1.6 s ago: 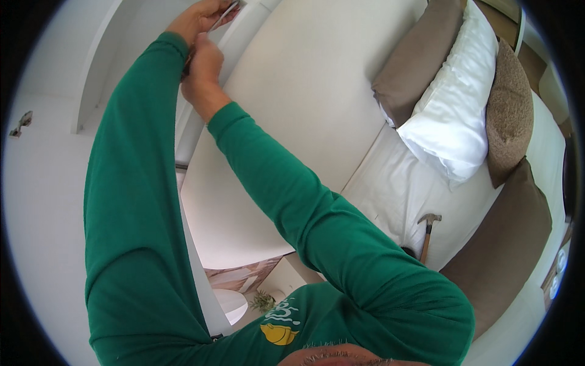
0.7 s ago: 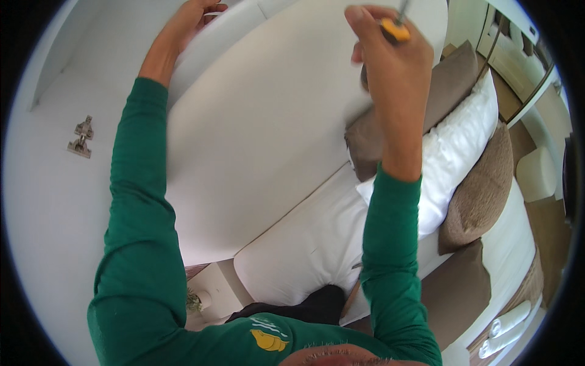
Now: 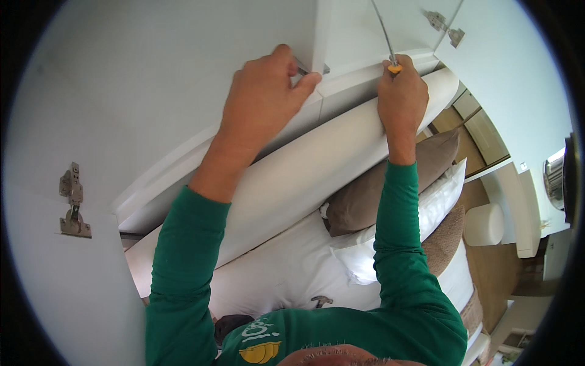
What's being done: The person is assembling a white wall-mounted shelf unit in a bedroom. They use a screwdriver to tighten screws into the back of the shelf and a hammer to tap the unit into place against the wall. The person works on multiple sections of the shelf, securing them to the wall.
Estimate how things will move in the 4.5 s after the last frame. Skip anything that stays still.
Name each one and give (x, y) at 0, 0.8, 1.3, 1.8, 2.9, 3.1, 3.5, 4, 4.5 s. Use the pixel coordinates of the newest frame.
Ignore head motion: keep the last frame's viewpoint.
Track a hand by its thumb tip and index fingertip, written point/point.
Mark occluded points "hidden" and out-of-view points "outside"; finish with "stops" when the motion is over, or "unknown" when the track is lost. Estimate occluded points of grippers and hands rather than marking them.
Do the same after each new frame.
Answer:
yellow and black screwdriver: (394, 67) (405, 70) (406, 70) (401, 67) (395, 62) (392, 61) stops
left hand: (316, 82)/(288, 78) (271, 57)/(271, 51) (270, 62)/(279, 55) (248, 53)/(249, 47) (198, 105)/(199, 101) (186, 123)/(187, 118) (202, 84)/(192, 77) (245, 102)/(248, 96) (242, 65)/(251, 58)

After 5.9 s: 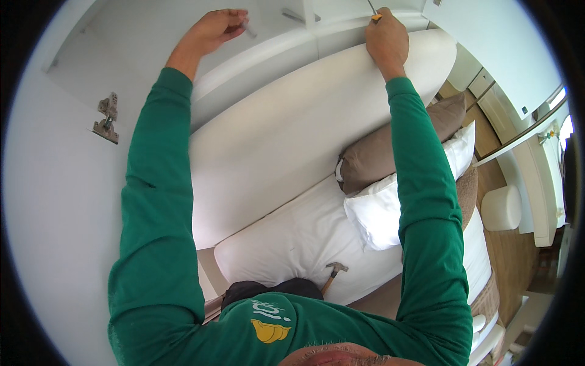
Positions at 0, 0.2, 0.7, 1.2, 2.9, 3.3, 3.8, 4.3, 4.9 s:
gray plastic push latch: (249, 29) (213, 64) (220, 61) hidden hidden (224, 34) (268, 5) (273, 9) hidden
left hand: (242, 21)/(245, 19) (219, 54)/(223, 53) (261, 4)/(264, 14) (285, 6)/(290, 9) (215, 78)/(208, 82) (224, 46)/(222, 48) (270, 13)/(267, 15) (272, 12)/(268, 11) (279, 15)/(278, 13)

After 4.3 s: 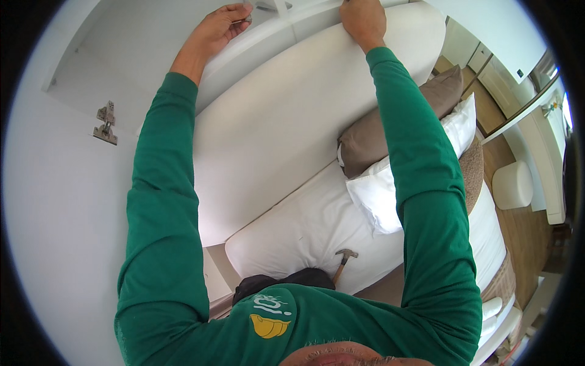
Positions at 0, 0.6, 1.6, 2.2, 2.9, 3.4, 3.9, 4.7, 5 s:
gray plastic push latch: (247, 5) hidden hidden hidden hidden hidden (261, 7) hidden hidden
left hand: (247, 8)/(245, 7) (255, 9)/(255, 7) (255, 10)/(258, 9) (259, 5)/(262, 10) (262, 3)/(267, 8) (263, 5)/(263, 13) (270, 15)/(261, 14) (264, 12)/(254, 24) (276, 10)/(260, 20)

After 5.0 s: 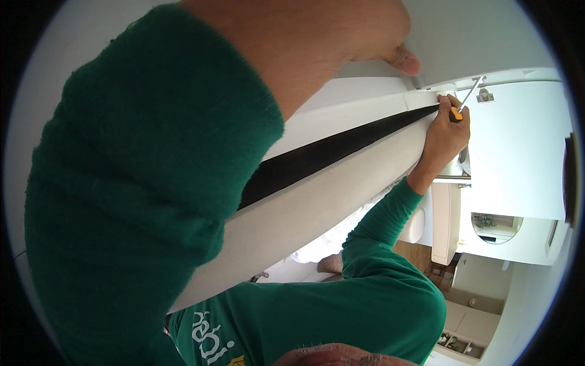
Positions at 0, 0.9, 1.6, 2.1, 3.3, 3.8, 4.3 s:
yellow and black screwdriver: (457, 113) (453, 111) hidden hidden (296, 311) (294, 312) (376, 276)
gray plastic push latch: hidden (402, 43) (358, 6) outside (385, 18) (390, 21) (391, 26)
left hand: (416, 76)/(359, 36) (414, 77)/(358, 37) (368, 21)/outside (367, 15)/outside (396, 42)/(359, 4) (397, 45)/(364, 1) (399, 42)/(355, 13)
right hand: (448, 99)/(448, 98) (445, 98)/(447, 99) (423, 95)/(439, 100) (429, 92)/(426, 92) (294, 299)/(293, 302) (293, 302)/(291, 307) (367, 277)/(380, 270)

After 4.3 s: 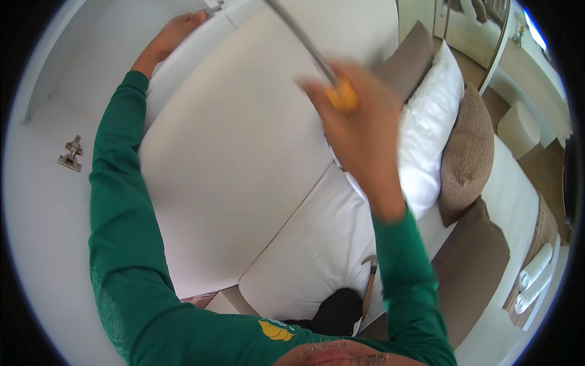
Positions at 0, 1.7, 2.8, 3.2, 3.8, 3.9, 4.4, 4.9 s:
yellow and black screwdriver: (341, 92) (209, 14) outside outside (321, 113) (347, 152) (421, 300) (358, 351)
white cabinet door: (50, 233) (50, 233) (50, 233) (50, 233) (50, 233) (50, 233) (50, 233) (62, 188)
left hand: (205, 13)/(204, 25) (198, 18)/(204, 19) (203, 17)/(200, 14) (203, 14)/(199, 14) (201, 13)/(199, 13) (195, 13)/(197, 14) (107, 13)/(115, 18) (152, 276)/(177, 294)
right hand: (311, 95)/(327, 81) (209, 17)/(217, 8) (211, 7)/(223, 0) (203, 14)/outside (197, 7)/outside outside (410, 293)/(411, 265) (349, 346)/(346, 336)

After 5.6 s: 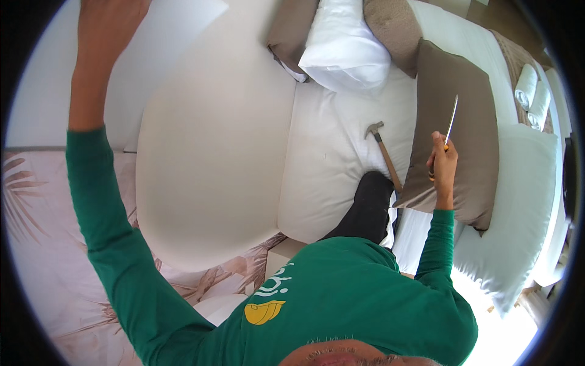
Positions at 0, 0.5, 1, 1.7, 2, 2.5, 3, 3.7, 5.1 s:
yellow and black screwdriver: (445, 146) (407, 162) (390, 173) (363, 196) (364, 195) (368, 192) (370, 191) (371, 190) (376, 191)
white cabinet door: (91, 78) (67, 59) (69, 69) (71, 69) (67, 66) (67, 67) (63, 65) (70, 69) (63, 68)
left hand: outside outside (130, 3)/outside (133, 20)/(135, 7) (144, 4)/outside (150, 5)/(143, 4) (135, 12)/(131, 13) (139, 17)/(138, 6) (145, 6)/(145, 2)
right hand: (438, 132)/(434, 137) (397, 154)/(395, 160) (379, 168)/(378, 175) (353, 193)/(353, 200) (354, 193)/(354, 200) (358, 189)/(359, 197) (362, 189)/(359, 197) (364, 186)/(359, 195) (371, 185)/(364, 194)

